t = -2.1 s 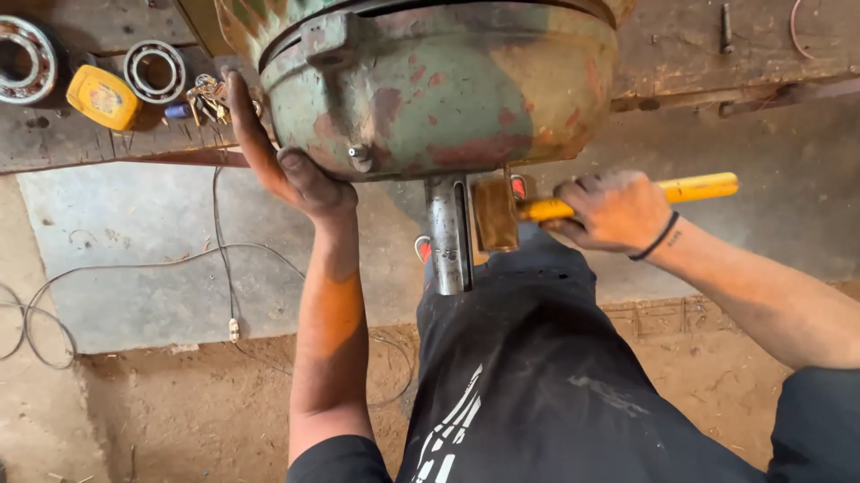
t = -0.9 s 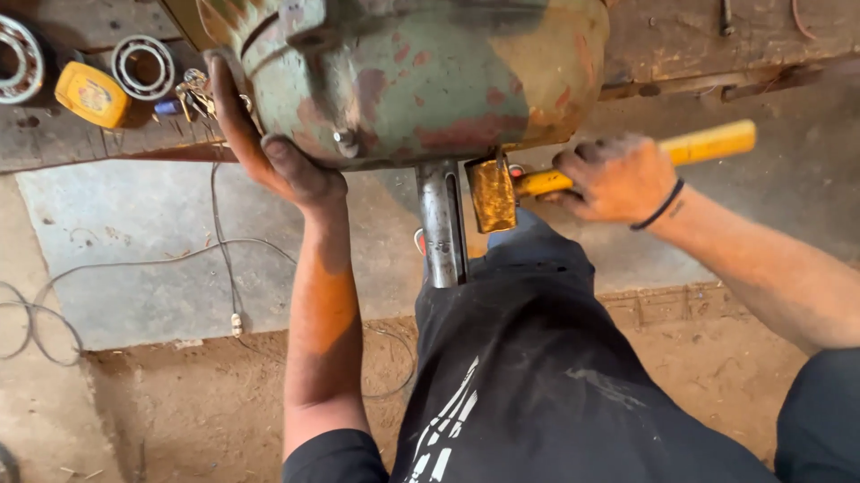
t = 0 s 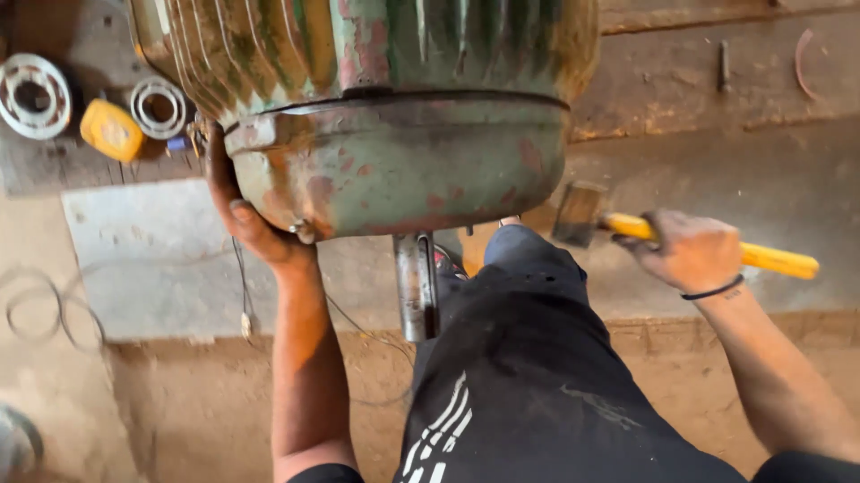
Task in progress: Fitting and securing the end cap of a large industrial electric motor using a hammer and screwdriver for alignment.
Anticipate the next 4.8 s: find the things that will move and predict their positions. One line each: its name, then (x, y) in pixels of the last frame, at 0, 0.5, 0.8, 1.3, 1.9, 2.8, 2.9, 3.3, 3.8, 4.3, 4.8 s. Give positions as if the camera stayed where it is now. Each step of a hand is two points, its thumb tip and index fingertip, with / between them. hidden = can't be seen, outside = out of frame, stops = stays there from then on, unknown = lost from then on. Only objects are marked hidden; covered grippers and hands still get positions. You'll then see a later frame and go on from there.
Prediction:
yellow-handled hammer: (672, 237) (706, 93) (689, 74) (688, 66) stops
green motor end cap: (396, 164) (429, 195) (429, 195) (455, 190) (450, 203) (444, 223) (447, 217) (454, 206) (451, 205) (437, 206) (432, 207)
left hand: (235, 211)/(210, 140) (467, 287)/(456, 270) (474, 274)/(471, 269) (477, 267)/(483, 264) (449, 305)/(455, 306) (448, 307)/(455, 314) (450, 306)/(457, 315) (445, 302)/(453, 313) (452, 299)/(460, 315) (475, 259)/(489, 284) (476, 255)/(494, 290)
right hand: (620, 240)/(650, 220) (660, 98)/(688, 79) (649, 81)/(666, 59) (579, 145)/(583, 118) (570, 147)/(569, 119) (563, 151)/(577, 141) (559, 146)/(574, 143) (550, 134)/(563, 134) (549, 136)/(560, 134) (549, 138)/(557, 135) (549, 142)/(553, 138)

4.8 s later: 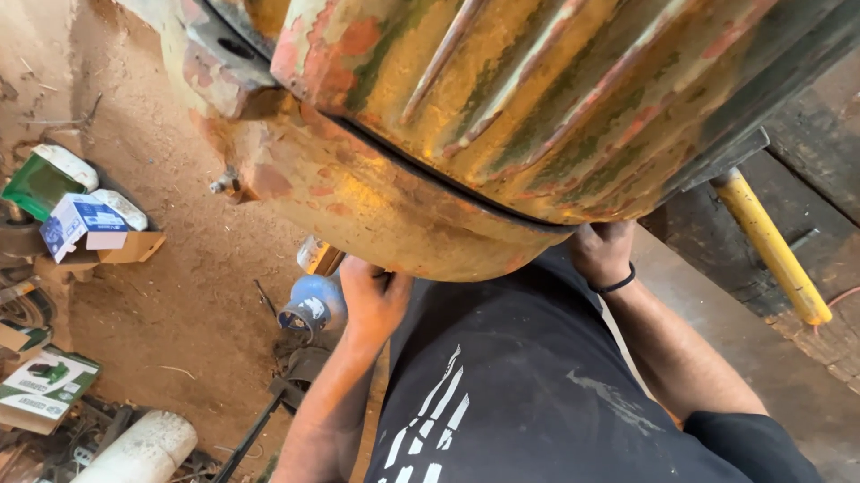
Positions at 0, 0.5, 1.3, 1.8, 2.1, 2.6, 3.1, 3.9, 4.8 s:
green motor end cap: (365, 204) (369, 201) (372, 198) (373, 193) (373, 189) (378, 167) (398, 142) (406, 112) (371, 101)
left hand: (401, 247)/(393, 285) (402, 250)/(394, 277) (409, 255)/(406, 265) (410, 252)/(407, 267) (406, 253)/(411, 262) (413, 254)/(413, 252) (412, 254)/(410, 251) (402, 254)/(402, 255) (378, 279)/(390, 265)
right hand: (556, 201)/(565, 199) (560, 201)/(569, 195) (560, 199)/(566, 189) (562, 200)/(567, 188) (564, 199)/(568, 185) (557, 189)/(575, 162) (563, 191)/(568, 169) (583, 176)/(572, 165) (517, 308)/(512, 303)

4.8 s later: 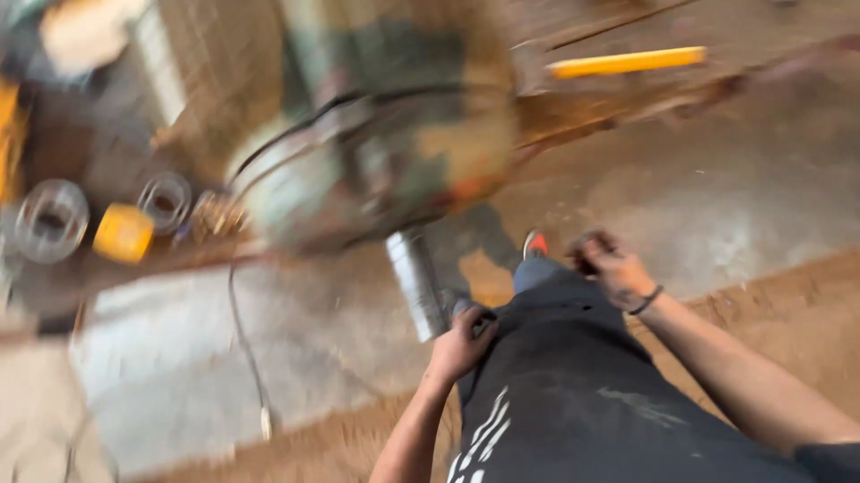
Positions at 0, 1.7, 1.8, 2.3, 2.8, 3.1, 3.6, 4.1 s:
steel hex bolt: hidden hidden hidden hidden (856, 295) (758, 412) (538, 438) (355, 339)
left hand: (496, 329)/(491, 316) (631, 40)/(613, 45) (651, 11)/(642, 18) outside outside/(855, 317) (712, 413)/(712, 395) (533, 438)/(519, 428) (344, 346)/(347, 334)
right hand: (587, 242)/(582, 247) outside/(858, 143) outside/(850, 121) outside/(859, 67) outside/(837, 283) (825, 419)/(795, 411) (570, 447)/(558, 437) (371, 353)/(372, 336)

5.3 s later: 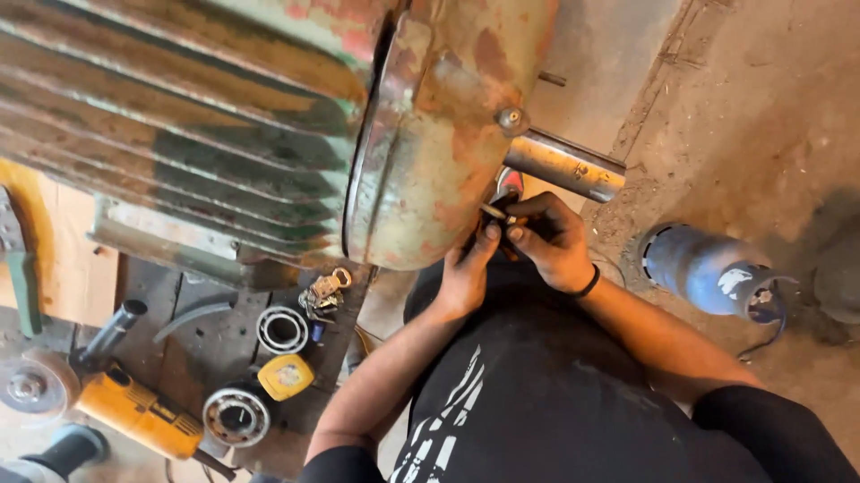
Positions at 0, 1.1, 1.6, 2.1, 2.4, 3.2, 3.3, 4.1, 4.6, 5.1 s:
steel hex bolt: (497, 215) hidden hidden hidden hidden (472, 198) (474, 198) (473, 203) stops
thin threaded metal rod: (552, 79) (552, 79) (552, 79) (552, 79) (548, 76) (536, 69) (535, 71) stops
left hand: (508, 225)/(490, 199) (474, 256)/(453, 242) (470, 257)/(472, 249) (490, 234)/(501, 200) (501, 218)/(495, 196) (477, 202)/(481, 191) (480, 199)/(482, 192) (480, 198)/(480, 208) (482, 213)/(489, 210) (478, 201)/(478, 210)
right hand: (501, 233)/(502, 213) (472, 206)/(481, 214) (468, 205)/(473, 227) (574, 104)/(577, 87) (544, 81)/(557, 101) (543, 76)/(564, 95) (542, 77)/(563, 96) (545, 83)/(569, 95) (543, 82)/(569, 91) (541, 85)/(562, 94)

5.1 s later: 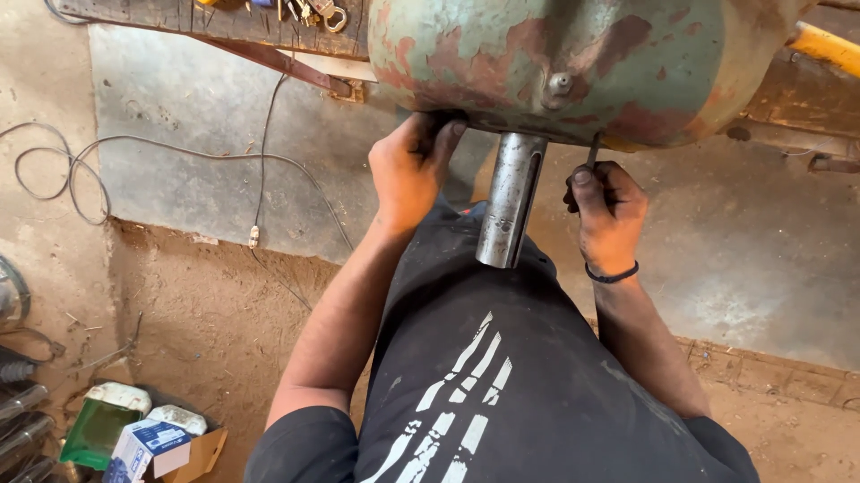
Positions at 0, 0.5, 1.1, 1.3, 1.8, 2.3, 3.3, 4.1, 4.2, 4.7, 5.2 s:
left hand: (459, 124)/(449, 130) (461, 125)/(451, 125) (462, 127)/(450, 127) (457, 127)/(454, 130) (457, 125)/(446, 134) (460, 128)/(448, 144) (462, 132)/(457, 144) (465, 135)/(464, 152) (466, 134)/(467, 149) (459, 133)/(453, 131) (468, 133)/(460, 138)

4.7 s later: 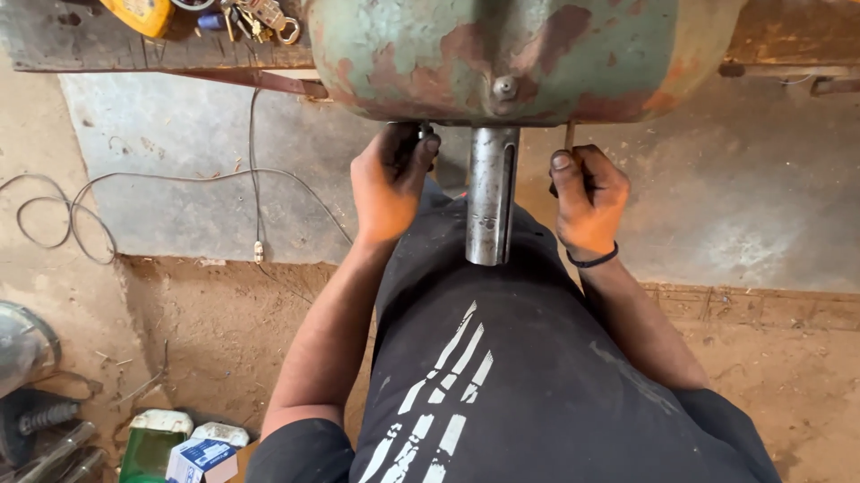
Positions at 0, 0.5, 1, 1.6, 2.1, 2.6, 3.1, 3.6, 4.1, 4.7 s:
yellow-handled hammer: outside outside outside hidden hidden hidden hidden hidden outside (836, 163)
green motor end cap: (517, 59) (517, 59) (517, 59) (513, 54) (509, 53) (521, 64) (514, 114) (505, 83) outside outside
left hand: (428, 137)/(422, 134) (437, 135)/(431, 141) (365, 118)/(370, 95) (305, 31)/(362, 17) (294, 18)/(342, 2) (310, 17)/outside (322, 34)/(349, 32) (344, 32)/(377, 11) (430, 101)/outside (497, 62)/outside
right hand: (565, 152)/(560, 186) (562, 152)/(558, 186) (688, 124)/(677, 112) (688, 115)/(684, 61) (657, 102)/(657, 60) (638, 143)/(654, 109) (594, 243)/(601, 239) (758, 160)/(773, 146) outside (754, 166)/(835, 151)

